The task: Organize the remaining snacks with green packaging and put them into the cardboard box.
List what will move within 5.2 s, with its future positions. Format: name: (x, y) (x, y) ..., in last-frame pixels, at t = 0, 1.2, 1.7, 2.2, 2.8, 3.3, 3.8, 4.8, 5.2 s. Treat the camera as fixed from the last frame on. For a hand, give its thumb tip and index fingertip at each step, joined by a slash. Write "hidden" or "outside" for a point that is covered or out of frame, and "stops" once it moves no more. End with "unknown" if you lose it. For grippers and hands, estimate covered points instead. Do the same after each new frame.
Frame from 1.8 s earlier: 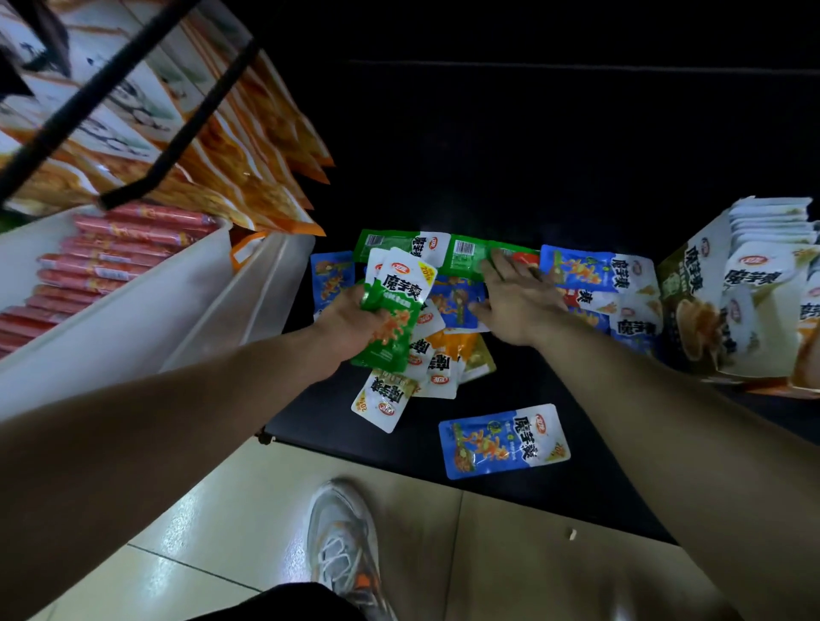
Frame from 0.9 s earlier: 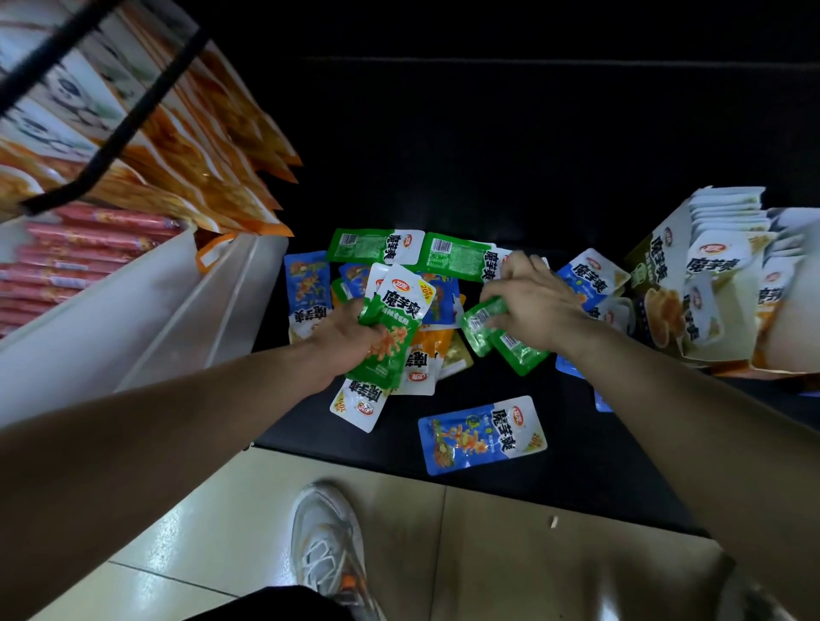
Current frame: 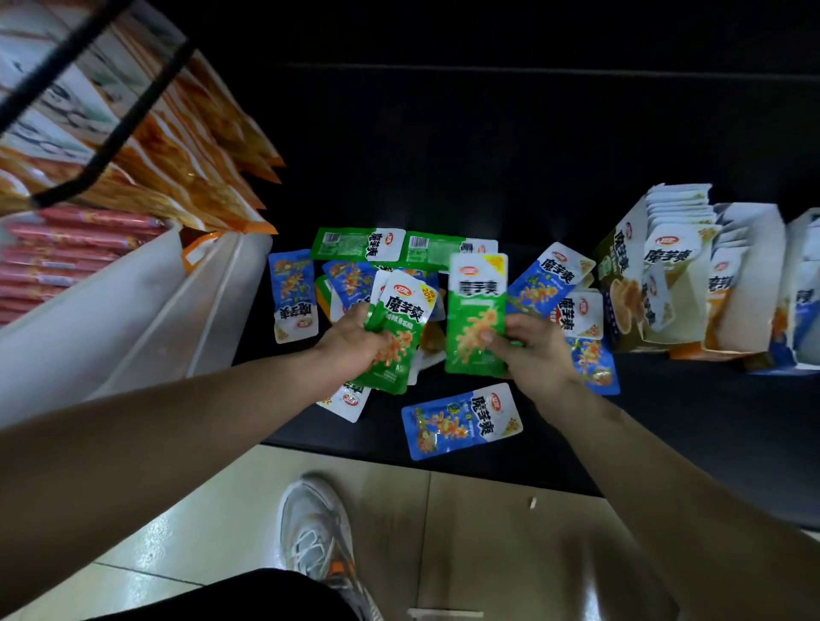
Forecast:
stack of green snack packets: (397, 333) (398, 336) (377, 336) (376, 337) (380, 329) (373, 303) (365, 300) (390, 321) (397, 330)
green snack packet: hidden (461, 327) (459, 327) (453, 336) (428, 324) hidden hidden hidden hidden
green snack packet: (448, 252) (448, 252) (448, 252) (448, 252) (448, 252) (448, 252) (446, 279) (440, 355) hidden
left hand: (389, 329)/(376, 308) (398, 326)/(390, 318) (376, 330)/(366, 321) (374, 327)/(365, 319) (382, 318)/(377, 310) (374, 294)/(368, 292) (366, 290)/(357, 290) (390, 320)/(384, 311) (405, 324)/(396, 312)
right hand: (478, 334)/(481, 328) (450, 387)/(446, 347) (436, 363)/(491, 321) (457, 365)/(469, 339) (432, 327)/(428, 337) (431, 285)/(429, 298) (467, 309)/(471, 291) (448, 337)/(440, 310) (434, 266)/(446, 256)

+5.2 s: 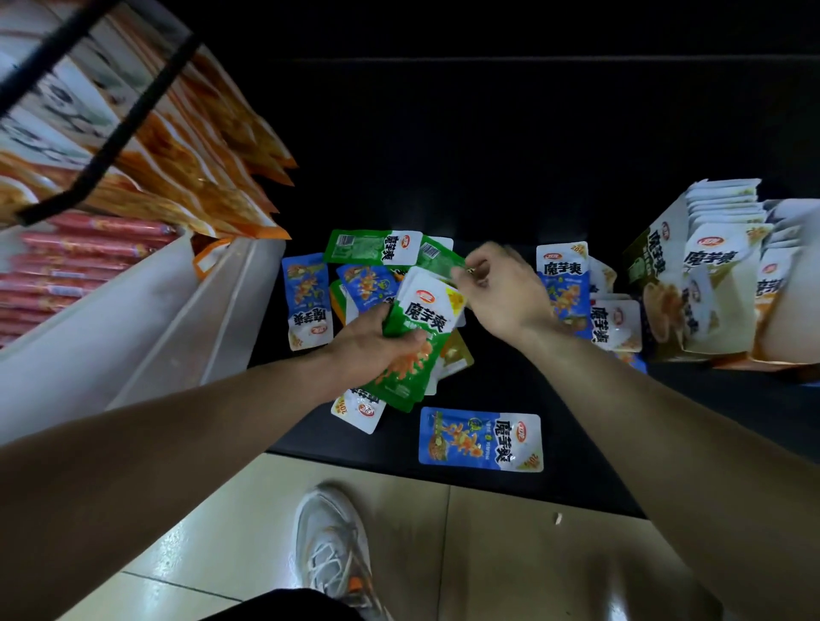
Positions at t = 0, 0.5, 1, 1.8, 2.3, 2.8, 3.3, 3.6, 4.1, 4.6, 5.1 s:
stack of green snack packets: (415, 338) (373, 328) (373, 329) (455, 328) outside outside outside outside outside outside outside
green snack packet: (448, 262) (479, 279) (455, 355) (520, 376) hidden hidden hidden hidden hidden hidden hidden
left hand: (425, 332)/(413, 319) (384, 315)/(368, 311) (386, 318)/(368, 312) (498, 313)/(450, 261) outside outside outside outside outside outside (452, 427)/(426, 377)
right hand: (455, 271)/(467, 260) (484, 322)/(496, 301) (469, 368)/(477, 319) (545, 349)/(546, 282) outside outside outside outside outside outside (649, 422)/(641, 385)

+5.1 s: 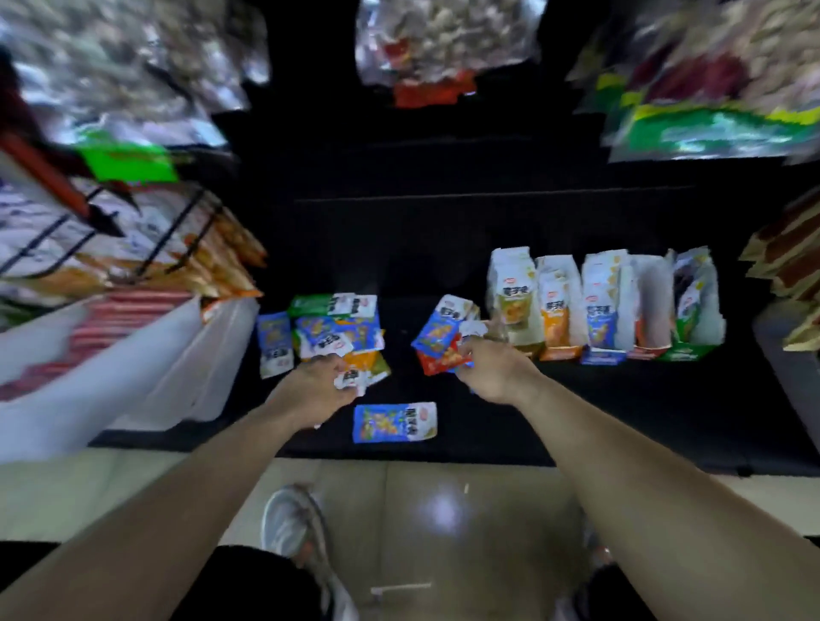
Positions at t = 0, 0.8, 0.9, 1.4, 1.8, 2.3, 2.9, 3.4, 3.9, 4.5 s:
green snack packet: hidden (303, 330) (303, 330) (323, 326) (318, 347) (334, 342) (387, 336) (386, 325) (410, 328) (435, 335)
green snack packet: (320, 305) (320, 305) (320, 305) (320, 305) (320, 305) (320, 305) (324, 305) (336, 300) (387, 330) (421, 350)
green snack packet: hidden hidden hidden hidden hidden hidden hidden (347, 303) (347, 303) (364, 312)
blue snack packet: hidden (312, 314) (312, 314) (377, 332) (386, 333) (402, 350) stops
left hand: (357, 388)/(345, 366) (347, 372)/(340, 334) (363, 376)/(360, 341) (328, 344)/(317, 320) (312, 357)/(299, 340) (341, 375)/(339, 361) (335, 325)/(326, 293) (326, 292)/(327, 299) (387, 323)/(382, 316) (366, 322)/(355, 298)
right hand: (454, 366)/(458, 353) (371, 385)/(368, 362) (380, 364)/(381, 342) (396, 383)/(396, 355) (372, 366)/(375, 347) (331, 348)/(342, 350) (398, 349)/(396, 339) (385, 326)/(392, 322) (406, 334)/(405, 326) (430, 337)/(438, 329)

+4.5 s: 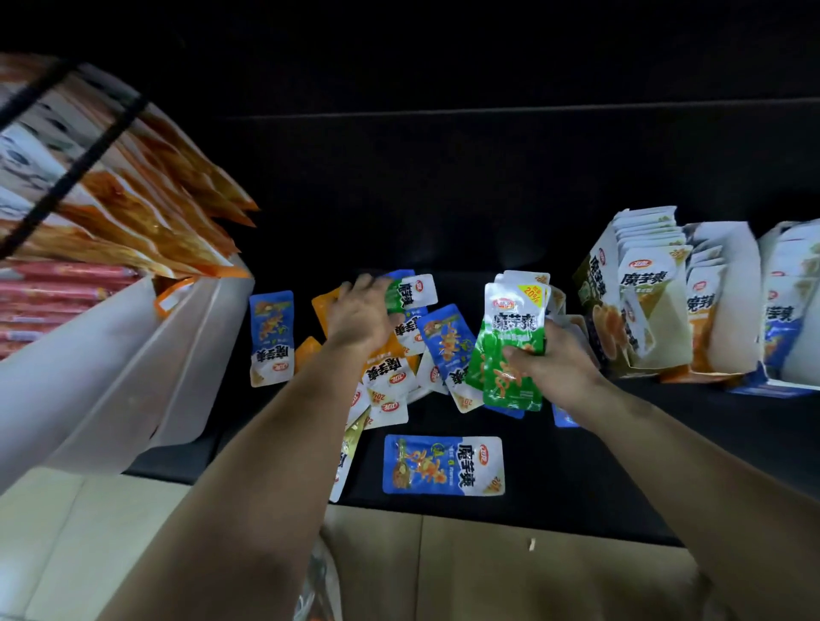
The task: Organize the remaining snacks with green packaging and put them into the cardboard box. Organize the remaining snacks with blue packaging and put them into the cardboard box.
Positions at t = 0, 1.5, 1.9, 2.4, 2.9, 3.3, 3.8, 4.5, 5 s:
green snack packet: (512, 343) outside outside outside outside outside stops
blue snack packet: (443, 465) (443, 465) (443, 465) (443, 465) (443, 465) (443, 465) (443, 465) (456, 466) (470, 481)
blue snack packet: (579, 394) (579, 394) (579, 394) (579, 394) (579, 394) (579, 394) (579, 394) (579, 394) (584, 419)
left hand: (402, 309)/(387, 273) (818, 612)/(778, 521) outside outside outside outside (468, 500)/(450, 453) (435, 518)/(443, 469) (465, 508)/(444, 469)
right hand: (502, 344)/(512, 330) (813, 592)/(780, 507) outside outside outside outside (664, 513)/(656, 477) (514, 519)/(499, 467) (582, 504)/(583, 457)

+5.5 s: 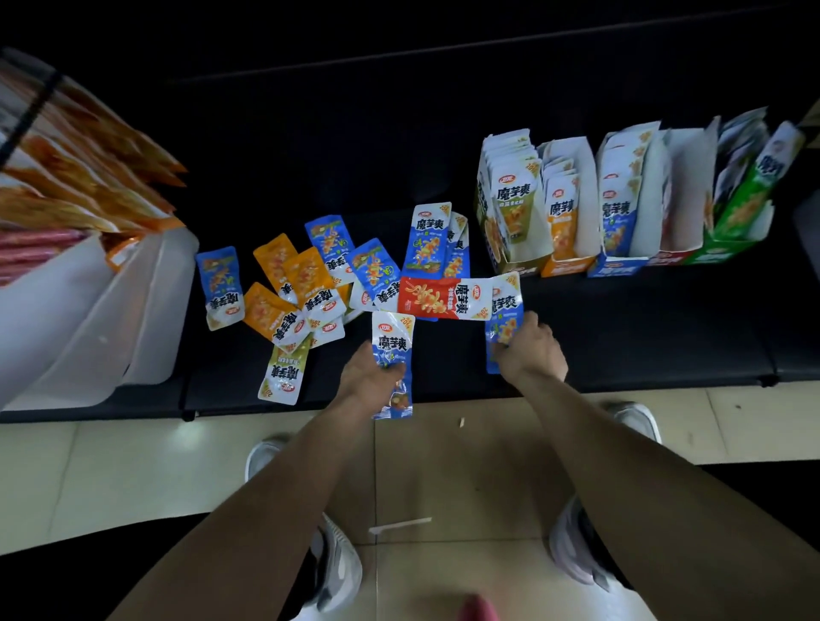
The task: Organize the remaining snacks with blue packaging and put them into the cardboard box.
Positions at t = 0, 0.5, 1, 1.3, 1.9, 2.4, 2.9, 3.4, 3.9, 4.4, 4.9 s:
blue snack packet: (392, 364) (437, 351) (371, 330) (373, 319) (355, 317) (379, 315) (362, 311) (368, 308) (371, 308) (362, 313) (344, 320)
blue snack packet: (504, 323) (464, 343) hidden hidden hidden hidden hidden hidden hidden hidden hidden
blue snack packet: (427, 241) (427, 241) (427, 241) (427, 241) (424, 245) (395, 284) hidden hidden hidden hidden hidden
blue snack packet: (457, 250) (457, 250) (457, 250) (457, 250) (457, 250) (457, 250) (457, 250) (457, 250) (457, 250) (429, 242) hidden
red snack packet: (445, 298) (445, 298) (460, 331) (481, 358) stops
left hand: (400, 361)/(392, 353) (452, 329)/(446, 338) (378, 322)/(366, 317) (378, 313)/(365, 307) (364, 308)/(350, 303) (374, 277)/(375, 287) (373, 306)/(351, 299) (377, 306)/(356, 293) (380, 291)/(358, 285) (370, 295)/(347, 292) (348, 301)/(326, 301)
right hand: (493, 344)/(523, 327) (469, 354)/(469, 361) (468, 369)/(470, 337) (432, 297)/(447, 276) (432, 276)/(447, 278) (418, 312)/(419, 308) (424, 266)/(462, 257) (445, 257)/(444, 238) (396, 288)/(408, 295) (443, 259)/(454, 249) (387, 299)/(397, 304)

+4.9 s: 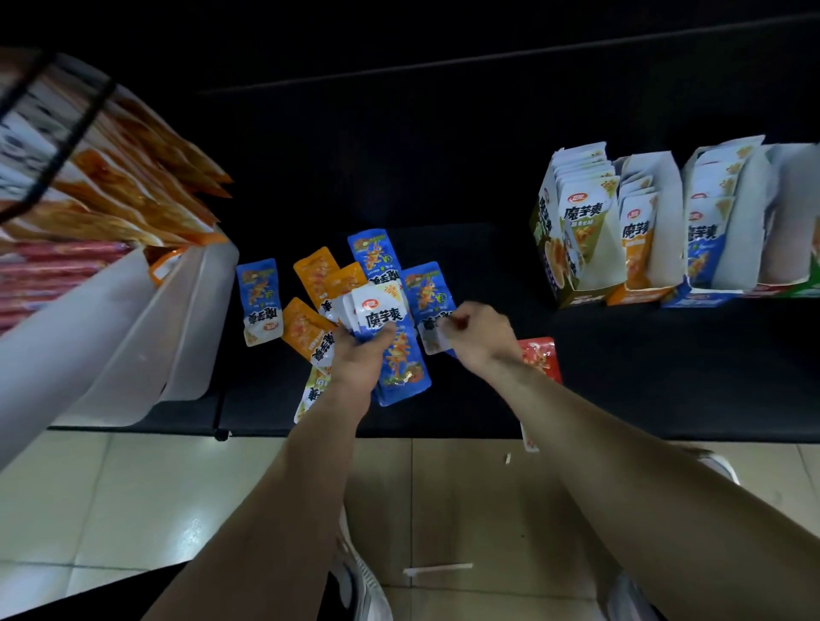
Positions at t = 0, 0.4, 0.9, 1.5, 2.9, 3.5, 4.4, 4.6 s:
blue snack packet: (388, 343) (428, 336) (707, 279) (747, 232) (733, 234) stops
blue snack packet: (432, 307) (432, 307) (432, 307) (432, 307) (432, 307) (452, 299) (378, 344) (368, 351)
blue snack packet: (478, 326) (478, 326) (478, 326) (478, 326) (478, 326) (478, 326) (413, 320) (376, 344)
left hand: (394, 324)/(369, 322) (434, 324)/(421, 314) (755, 281)/(714, 260) (775, 227)/(727, 195) (397, 365)/(387, 350) (408, 324)/(388, 301) (376, 317)/(371, 321) (380, 330)/(364, 319)
right hand: (437, 324)/(447, 330) (442, 346)/(443, 351) outside (765, 340)/(761, 338) (433, 329)/(478, 304) (491, 285)/(488, 284) (423, 326)/(419, 325) (387, 339)/(406, 338)

